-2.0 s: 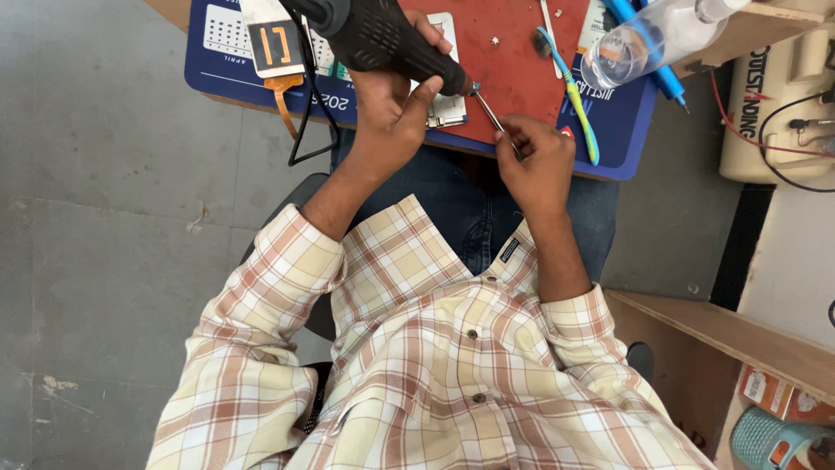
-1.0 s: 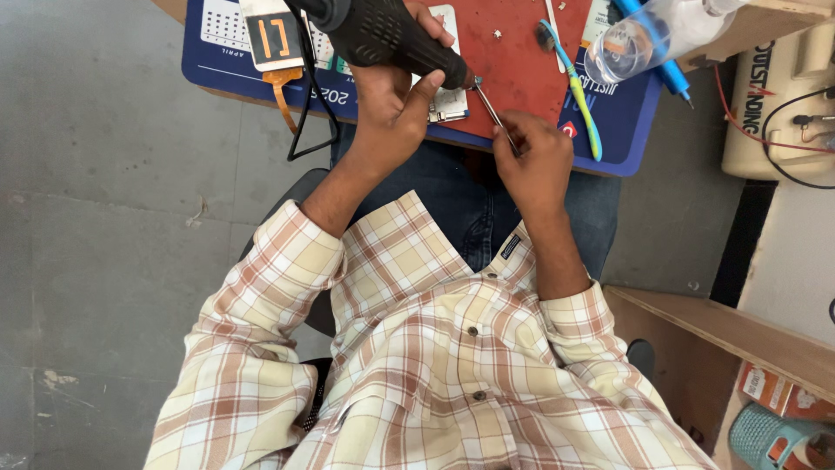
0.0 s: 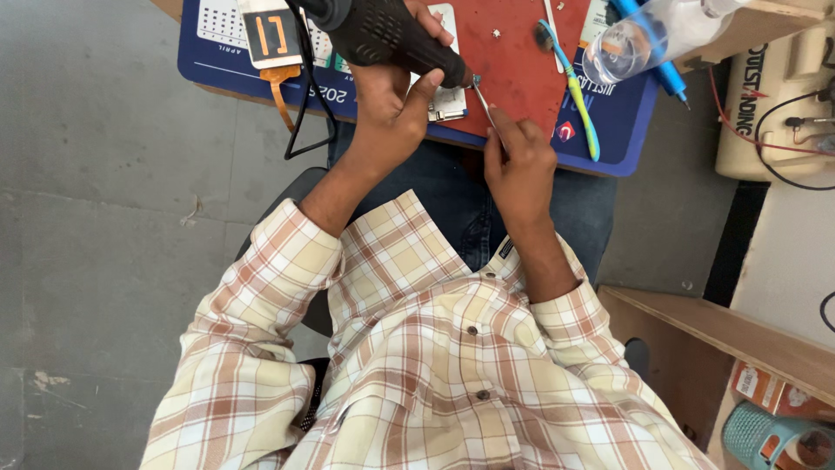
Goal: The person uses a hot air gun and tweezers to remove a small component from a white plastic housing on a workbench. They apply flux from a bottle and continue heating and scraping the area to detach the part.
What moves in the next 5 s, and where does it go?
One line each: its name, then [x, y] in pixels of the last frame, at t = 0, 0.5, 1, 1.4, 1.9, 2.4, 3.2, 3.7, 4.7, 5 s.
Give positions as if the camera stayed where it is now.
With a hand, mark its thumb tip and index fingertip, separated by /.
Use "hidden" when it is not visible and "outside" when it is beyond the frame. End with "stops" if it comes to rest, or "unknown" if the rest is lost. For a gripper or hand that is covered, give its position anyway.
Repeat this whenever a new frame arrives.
black hot air gun: [382, 31] [388, 33] [393, 36] [388, 34] [392, 35] [390, 39] [390, 40] [383, 33] [384, 56] [375, 59]
left hand: [443, 74]/[422, 26] [443, 75]/[419, 24] [444, 73]/[422, 32] [444, 72]/[421, 29] [444, 71]/[419, 32] [441, 72]/[421, 36] [440, 74]/[416, 36] [440, 68]/[421, 19] [440, 83]/outside [436, 80]/outside
right hand: [494, 132]/[496, 108] [491, 123]/[486, 105] [489, 122]/[485, 103] [486, 124]/[485, 104] [492, 118]/[486, 102] [491, 116]/[485, 105] [491, 113]/[484, 100] [492, 120]/[489, 104] [487, 145]/[485, 129] [483, 139]/[482, 131]

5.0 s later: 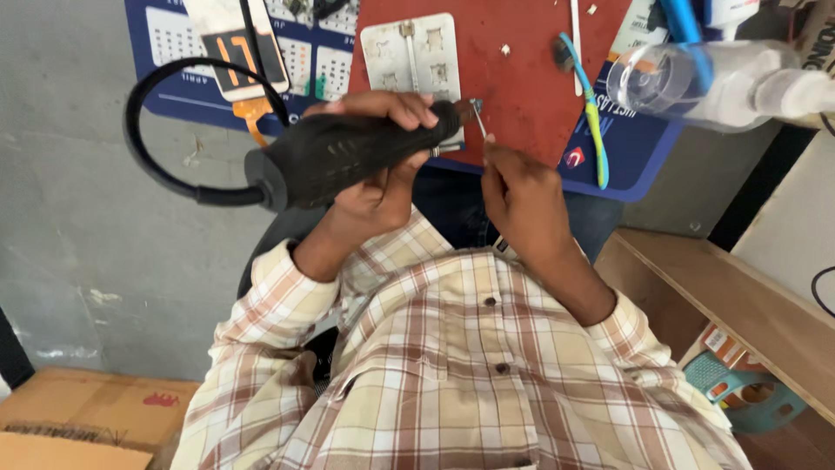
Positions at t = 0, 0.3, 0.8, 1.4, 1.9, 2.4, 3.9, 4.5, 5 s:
black hot air gun: [352, 150] [358, 155] [348, 158] [342, 164] [334, 145] [353, 152] [370, 158] stops
left hand: [428, 146]/[353, 97] [430, 148]/[364, 104] [425, 160]/[351, 107] [419, 159]/[339, 116] [426, 150]/[372, 113] [427, 149]/[319, 91] [443, 160]/[416, 125] [442, 158]/[407, 117] [440, 163]/[390, 109]

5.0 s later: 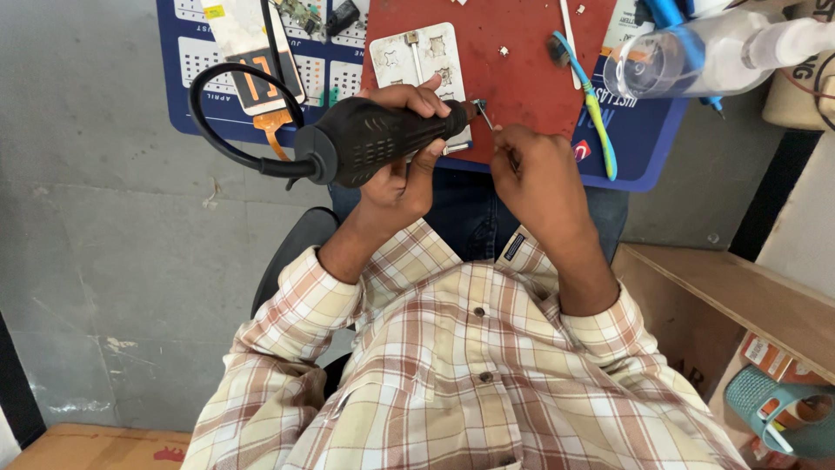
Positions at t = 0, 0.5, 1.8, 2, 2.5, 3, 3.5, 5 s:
black hot air gun: [380, 136] [376, 133] [376, 135] [375, 135] [392, 112] [409, 112] [413, 101] [389, 110]
metal tweezers: [493, 128] [494, 134] [490, 133] [493, 130] [479, 137] [468, 135] [464, 136] [481, 146]
left hand: [443, 140]/[396, 87] [445, 133]/[421, 101] [446, 131]/[418, 95] [444, 135]/[413, 100] [459, 129]/[444, 88] [473, 125]/[464, 84] [474, 117]/[471, 82] [457, 121]/[447, 85]
right hand: [500, 151]/[498, 145] [497, 153]/[498, 148] [493, 152]/[493, 152] [497, 152]/[500, 155] [481, 163]/[479, 146] [471, 164]/[473, 144] [467, 176]/[467, 144] [482, 160]/[485, 150]

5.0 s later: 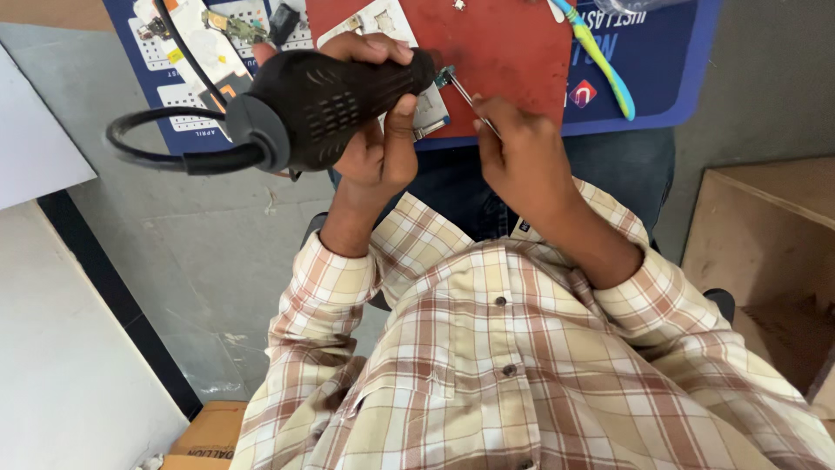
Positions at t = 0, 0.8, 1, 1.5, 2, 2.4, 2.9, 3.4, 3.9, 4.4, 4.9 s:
black hot air gun: [331, 102] [339, 101] [348, 105] [352, 101] [355, 100] [351, 102] [334, 108] [341, 101] [346, 103] [346, 110] [343, 122]
left hand: [415, 91]/[384, 56] [418, 92]/[384, 55] [425, 93]/[398, 58] [432, 86]/[406, 50] [436, 90]/[406, 52] [432, 92]/[402, 52] [431, 91]/[393, 51] [438, 91]/[402, 51] [434, 88]/[274, 45] [427, 95]/[385, 55] [421, 103]/[363, 64]
right hand: [481, 120]/[481, 108] [487, 125]/[483, 99] [487, 130]/[478, 99] [479, 129]/[477, 102] [480, 116]/[485, 125] [478, 114]/[482, 118] [479, 116]/[481, 118] [480, 108]/[484, 120] [480, 109]/[484, 121] [481, 110]/[485, 124] [481, 115]/[487, 129]

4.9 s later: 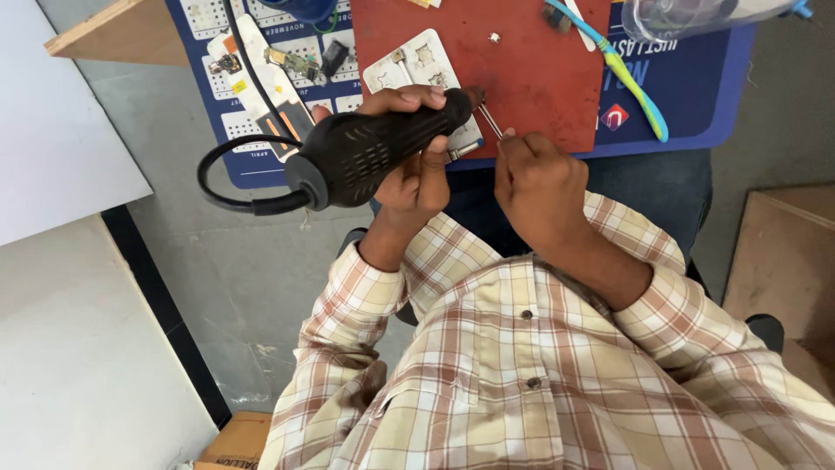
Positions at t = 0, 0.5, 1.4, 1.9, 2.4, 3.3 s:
black hot air gun: [374, 149] [375, 152] [363, 159] [350, 170] [366, 168] [371, 181]
metal tweezers: [498, 133] [501, 136] [531, 107] [553, 107] [554, 53] [564, 107]
tiny metal component: [481, 98] [481, 98] [500, 79] [517, 67] [531, 18] hidden
left hand: [446, 133]/[393, 98] [452, 132]/[362, 100] [436, 137]/[304, 117] [427, 142]/[299, 142] [424, 136]/[345, 133] [429, 137]/[355, 144]
right hand: [502, 142]/[508, 154] [507, 141]/[510, 152] [547, 114]/[534, 122] [568, 108]/[553, 120] [562, 69]/[566, 55] [556, 119]/[574, 97]

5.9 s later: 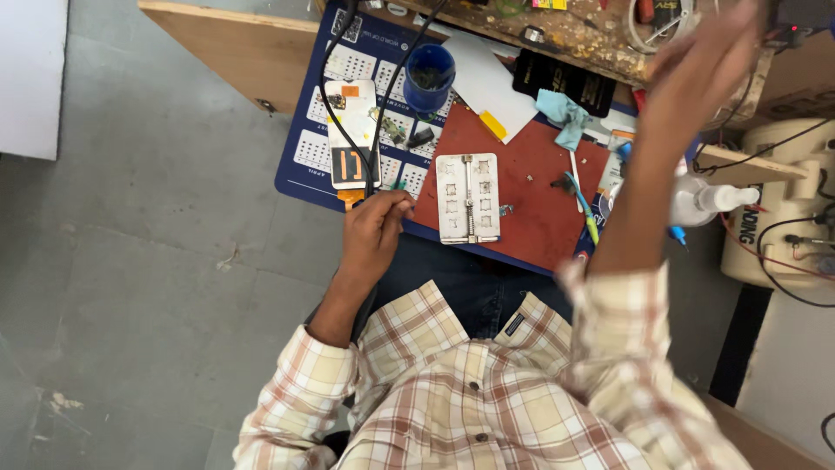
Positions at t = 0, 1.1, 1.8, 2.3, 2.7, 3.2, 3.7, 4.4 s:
clear spray bottle: [686, 201] [686, 201] [547, 293] [540, 272] [543, 280] [550, 279] [665, 226] [670, 217]
left hand: [407, 200]/[410, 197] [461, 212]/[452, 204] [469, 218]/[462, 213] [467, 216]/[463, 212] [465, 213]/[460, 212] [464, 211]/[458, 212] [465, 212]/[457, 214] [464, 215]/[448, 205]
right hand: [700, 28]/[657, 62] [612, 222]/[718, 251] [525, 284]/[563, 219] [517, 280]/[536, 227] [522, 278]/[545, 228] [530, 279]/[564, 232] [644, 210]/[779, 231] [627, 232]/[734, 235]

